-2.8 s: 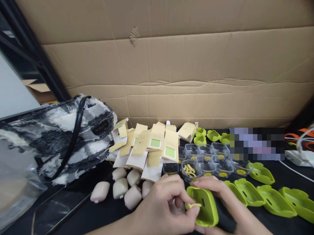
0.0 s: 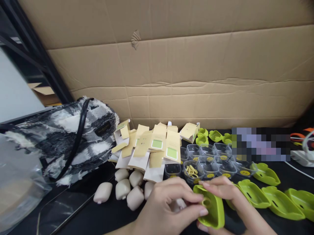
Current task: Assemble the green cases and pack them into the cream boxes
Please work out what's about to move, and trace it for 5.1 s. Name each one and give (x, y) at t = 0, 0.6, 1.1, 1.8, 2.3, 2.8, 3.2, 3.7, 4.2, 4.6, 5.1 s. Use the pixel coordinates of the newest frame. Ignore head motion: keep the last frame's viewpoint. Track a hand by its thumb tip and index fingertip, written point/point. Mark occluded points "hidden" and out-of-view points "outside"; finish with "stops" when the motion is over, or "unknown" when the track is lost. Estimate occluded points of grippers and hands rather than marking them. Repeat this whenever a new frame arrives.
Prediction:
green plastic case shell: (210, 207) (210, 213) (211, 219) (221, 202) (220, 202) (218, 210) (216, 213) (215, 215) (227, 197) (218, 123) (217, 135)
small yellow ring insert: (205, 202) (201, 208) (207, 203) (217, 195) (216, 195) (219, 203) (217, 206) (222, 200) (226, 194) hidden hidden
left hand: (206, 210)/(207, 206) (200, 210)/(205, 213) (205, 213)/(204, 220) (202, 230)/(215, 198) (196, 213)/(214, 197) (201, 228)/(218, 205) (202, 220)/(216, 207) (206, 215)/(216, 210) (193, 205)/(210, 188) (178, 188)/(195, 178) (178, 188)/(194, 180)

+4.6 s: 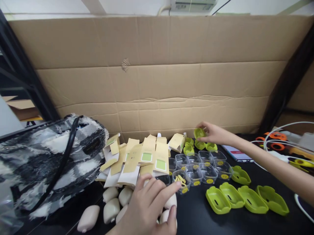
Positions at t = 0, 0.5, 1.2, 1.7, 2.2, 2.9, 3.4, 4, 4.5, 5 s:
green plastic case shell: (200, 134) (200, 145) stops
green plastic case shell: (218, 200) (218, 200) (219, 202) (216, 223) (206, 217) hidden hidden (196, 199) (194, 205) (190, 213)
small yellow ring insert: hidden hidden hidden hidden (179, 193) (170, 169) (174, 182) (182, 194) (188, 208) (188, 213)
left hand: (166, 199)/(180, 186) (165, 199)/(179, 189) (182, 183)/(183, 176) (181, 172)/(178, 179) (183, 195)/(172, 194) (175, 173)/(175, 163) (178, 189)/(179, 175) (183, 200)/(187, 185) (186, 210)/(189, 206) (188, 214)/(194, 218)
right hand: (195, 134)/(195, 130) (194, 145)/(193, 142) (235, 209)/(228, 206) outside/(218, 234) outside/(196, 216) unknown

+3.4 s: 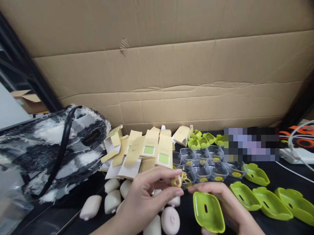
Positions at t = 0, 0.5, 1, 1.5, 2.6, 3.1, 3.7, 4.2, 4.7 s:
green plastic case shell: hidden (204, 207) (201, 213) (196, 223) (198, 225) (201, 224) (204, 229) hidden (211, 125)
small yellow ring insert: (177, 181) (186, 194) (192, 208) (192, 214) (200, 219) (204, 212) (211, 198) (218, 186) hidden
left hand: (181, 189)/(183, 173) (187, 200)/(192, 184) (189, 211)/(193, 206) (192, 215)/(198, 220) (203, 225)/(199, 224) (200, 229)/(204, 218) (200, 230)/(201, 225) (179, 225)/(198, 206) (184, 220)/(192, 201)

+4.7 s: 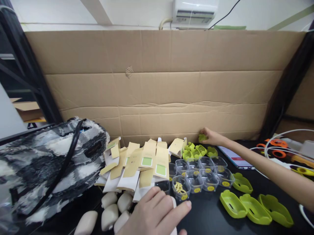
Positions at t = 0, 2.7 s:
green plastic case shell: (233, 204) (213, 214)
left hand: (182, 221)/(188, 206) (184, 178)/(189, 179)
right hand: (198, 137)/(197, 134) outside/(201, 203)

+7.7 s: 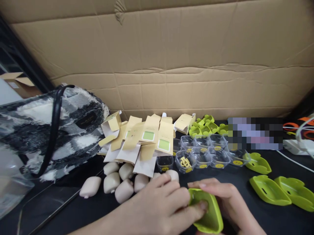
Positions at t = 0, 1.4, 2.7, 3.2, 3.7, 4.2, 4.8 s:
green plastic case shell: (269, 191) (269, 191) (228, 229) (216, 220) hidden hidden (192, 204)
small yellow ring insert: hidden hidden hidden hidden (194, 163) (177, 183) (184, 198)
left hand: (190, 214)/(199, 206) (179, 195)/(184, 190) (187, 160)/(183, 157) (187, 157)/(182, 157) (183, 163)/(192, 159) (169, 186)/(182, 178) (182, 203)/(186, 202)

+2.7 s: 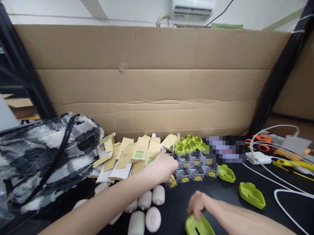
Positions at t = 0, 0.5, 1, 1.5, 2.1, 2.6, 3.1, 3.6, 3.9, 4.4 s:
green plastic case shell: (199, 226) (189, 218) hidden hidden (173, 209) (173, 214) (171, 217) (174, 208) (175, 204) (176, 203)
small yellow ring insert: hidden hidden (174, 174) (161, 192) (167, 205) (168, 211) (170, 221) (170, 205) (171, 201) (169, 197)
left hand: (173, 176)/(170, 174) (173, 173)/(168, 173) (167, 175)/(173, 171) (156, 195)/(164, 187) (166, 210)/(169, 209) (165, 212)/(166, 219) (166, 213)/(166, 223) (168, 210)/(170, 205) (162, 225)/(171, 203) (169, 233)/(172, 202)
right hand: outside/(199, 230) outside/(177, 207) unknown

